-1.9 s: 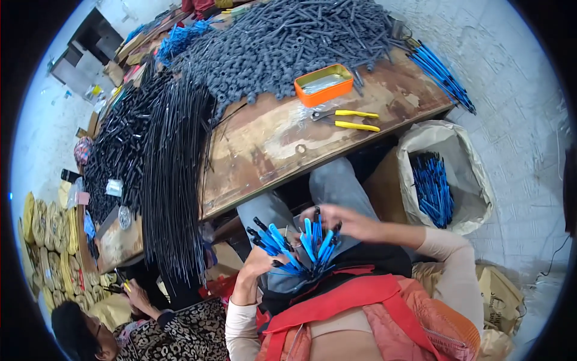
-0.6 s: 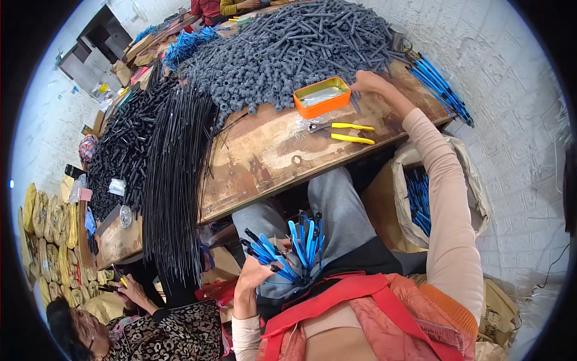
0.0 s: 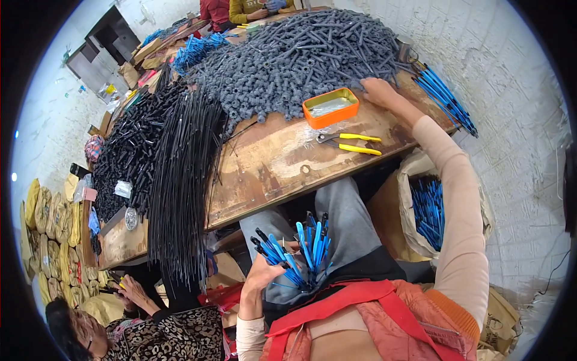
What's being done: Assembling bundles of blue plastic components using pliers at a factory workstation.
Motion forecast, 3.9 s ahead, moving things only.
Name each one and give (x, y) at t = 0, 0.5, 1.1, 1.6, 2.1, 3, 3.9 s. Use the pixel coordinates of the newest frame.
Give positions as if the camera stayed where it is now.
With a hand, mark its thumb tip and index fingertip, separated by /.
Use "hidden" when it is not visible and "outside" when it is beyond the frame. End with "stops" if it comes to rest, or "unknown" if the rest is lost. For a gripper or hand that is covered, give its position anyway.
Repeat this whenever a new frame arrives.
bundle of blue umbrella ribs: (296, 255) (295, 255) (298, 262) (314, 286) (318, 287) (324, 292) (326, 295)
gray plastic notched hub: hidden hidden hidden (303, 273) (309, 275) (323, 285) (324, 289)
left hand: (292, 267)/(295, 249) (290, 270)/(295, 249) (292, 276)/(294, 260) (311, 294)/(301, 273) (313, 297)/(306, 284) (320, 298)/(316, 285) (326, 300)/(320, 289)
right hand: (366, 91)/(366, 85) (329, 77)/(324, 67) (326, 89)/(328, 84) (301, 264)/(301, 263) (305, 266)/(308, 267) (322, 281)/(320, 276) (336, 299)/(323, 281)

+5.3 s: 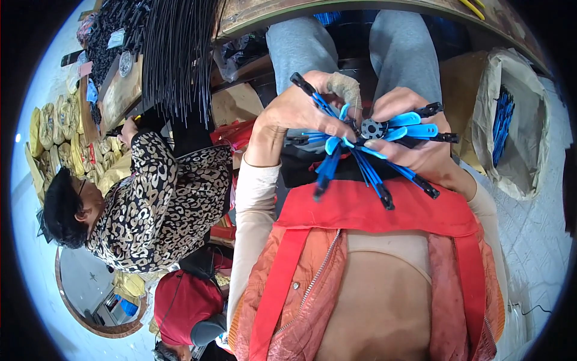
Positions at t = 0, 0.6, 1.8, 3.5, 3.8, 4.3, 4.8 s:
bundle of blue umbrella ribs: (368, 144) (365, 158) (351, 95) (359, 128) (348, 115) (336, 92) (330, 108)
gray plastic notched hub: (371, 130) (362, 147) (351, 80) (349, 127) (342, 119) (328, 94) (322, 111)
yellow-handled pliers: (472, 7) (472, 7) (472, 7) (472, 7) (472, 7) outside (395, 99)
left hand: (351, 142)/(354, 119) (344, 154)/(342, 133) (305, 78)/(313, 64) (353, 137)/(348, 118) (359, 131)/(353, 115) (356, 96)/(347, 86) (350, 119)/(348, 90)
right hand: (372, 147)/(378, 120) (367, 161)/(366, 137) (363, 91)/(356, 62) (358, 138)/(359, 132) (371, 127)/(370, 125) (446, 8)/outside (415, 107)/(389, 79)

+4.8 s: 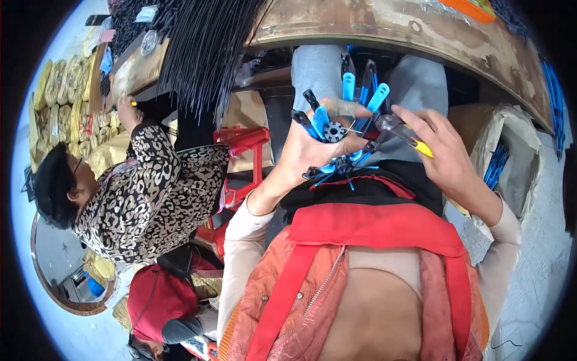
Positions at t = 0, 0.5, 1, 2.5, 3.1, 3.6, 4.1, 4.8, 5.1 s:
bundle of blue umbrella ribs: (343, 131) (334, 170) (325, 86) (328, 165) (321, 188) (330, 195) (364, 161) hidden hidden
gray plastic notched hub: (334, 132) (332, 161) (334, 99) (332, 155) (325, 173) (331, 174) hidden hidden hidden
yellow-handled pliers: (408, 137) (384, 159) (397, 98) (383, 173) (377, 205) (390, 209) (450, 153) (518, 90) (518, 90)
left hand: (359, 144)/(362, 117) (364, 188)/(365, 143) (357, 128)/(348, 86) (352, 184)/(342, 143) (343, 205)/(341, 169) (352, 206)/(352, 186) (361, 152)/(361, 116) unknown
right hand: (418, 143)/(400, 114) (407, 150)/(383, 127) (426, 142)/(405, 113) (383, 184)/(387, 190) (382, 197)/(386, 219) (392, 213)/(428, 237) (450, 171)/(471, 149) unknown

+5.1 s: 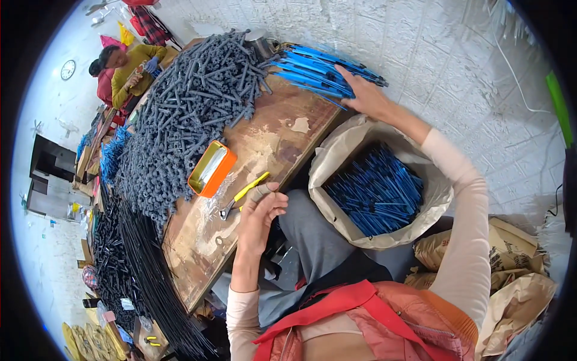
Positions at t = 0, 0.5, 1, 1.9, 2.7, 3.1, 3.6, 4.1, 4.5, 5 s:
bundle of blue umbrella ribs: (320, 74) hidden hidden hidden hidden hidden (345, 110) (345, 110) hidden hidden
bundle of blue umbrella ribs: hidden hidden hidden (288, 214) (304, 220) (301, 223) (308, 210) (308, 211) (310, 215) (279, 234)
left hand: (265, 194)/(270, 185) (308, 204)/(314, 196) (331, 246)/(336, 238) (262, 189)/(266, 183) (298, 197)/(301, 191) (294, 200)/(298, 193) (304, 187)/(311, 175) (285, 199)/(298, 184) (292, 192)/(302, 189) (272, 222)/(273, 214)
right hand: (345, 103)/(337, 72) (350, 104)/(351, 81) (370, 201)/(370, 196) (359, 188)/(365, 188) (379, 186)/(379, 189) (363, 194)/(365, 187) (360, 186)/(359, 189) (319, 209)/(323, 227) (320, 213)/(319, 220) (362, 200)/(362, 196)

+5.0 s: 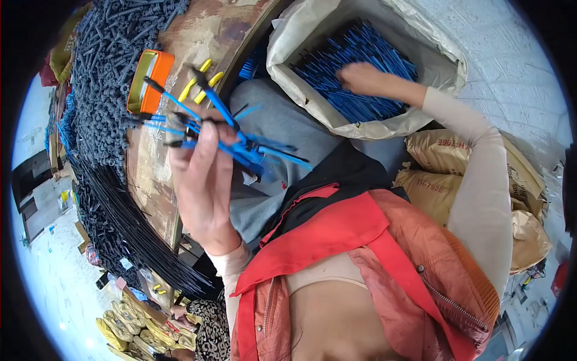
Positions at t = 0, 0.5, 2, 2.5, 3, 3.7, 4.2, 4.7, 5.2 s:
bundle of blue umbrella ribs: (221, 135) (235, 118) (226, 138) (231, 113) (253, 111) (265, 119) (241, 127) (229, 111) (211, 107)
left hand: (207, 121)/(209, 109) (224, 99)/(226, 85) (214, 117)/(218, 99) (218, 85)/(223, 73) (241, 76)/(249, 67) (261, 101)/(258, 89) (258, 129)/(250, 112) (233, 105)/(226, 91) (192, 95)/(185, 82)
right hand: (344, 83)/(344, 78) (362, 82)/(362, 76) (354, 79)/(357, 70) (365, 55)/(366, 54) (365, 7)/(355, 13) (300, 101)/(301, 101) (349, 76)/(351, 70) (358, 83)/(357, 76) (358, 51)/(359, 48)

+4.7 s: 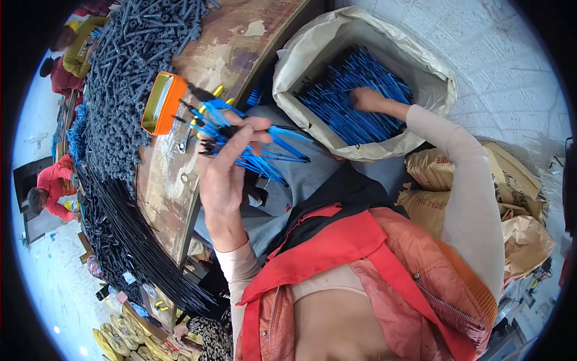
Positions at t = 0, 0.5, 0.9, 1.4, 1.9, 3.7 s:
bundle of blue umbrella ribs: (239, 137) (222, 133) (222, 136) (223, 132) (249, 100) (243, 127)
left hand: (242, 132)/(236, 119) (205, 121)/(198, 109) (210, 122)/(202, 108) (208, 120)/(203, 107) (268, 82)/(260, 77) (225, 102)/(220, 92)
right hand: (355, 108)/(353, 101) (352, 78)/(352, 75) (350, 102)/(356, 100) (359, 87)/(362, 92) (316, 100)/(316, 86) (401, 38)/(399, 33)

